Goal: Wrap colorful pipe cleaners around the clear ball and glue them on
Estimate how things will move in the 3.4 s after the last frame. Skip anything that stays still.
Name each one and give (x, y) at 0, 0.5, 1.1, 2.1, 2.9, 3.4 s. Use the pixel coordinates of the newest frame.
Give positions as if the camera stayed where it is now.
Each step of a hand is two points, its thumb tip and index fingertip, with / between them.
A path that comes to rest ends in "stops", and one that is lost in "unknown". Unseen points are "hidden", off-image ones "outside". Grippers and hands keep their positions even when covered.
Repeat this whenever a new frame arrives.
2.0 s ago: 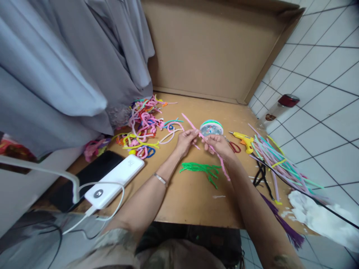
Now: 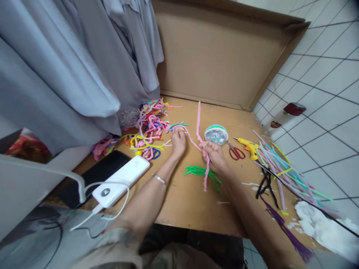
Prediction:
twisted pink pipe cleaners: (202, 146) (198, 139) (192, 142) (200, 136) (198, 138) (196, 137)
left hand: (189, 130)/(189, 135) (197, 130)/(196, 133) (187, 127)/(186, 131) (205, 138)/(203, 144) (200, 130)/(195, 138) (196, 126)/(190, 136)
right hand: (200, 142)/(200, 146) (198, 140)/(198, 145) (193, 144)/(191, 148) (204, 143)/(202, 148) (206, 141)/(203, 149) (205, 141)/(203, 152)

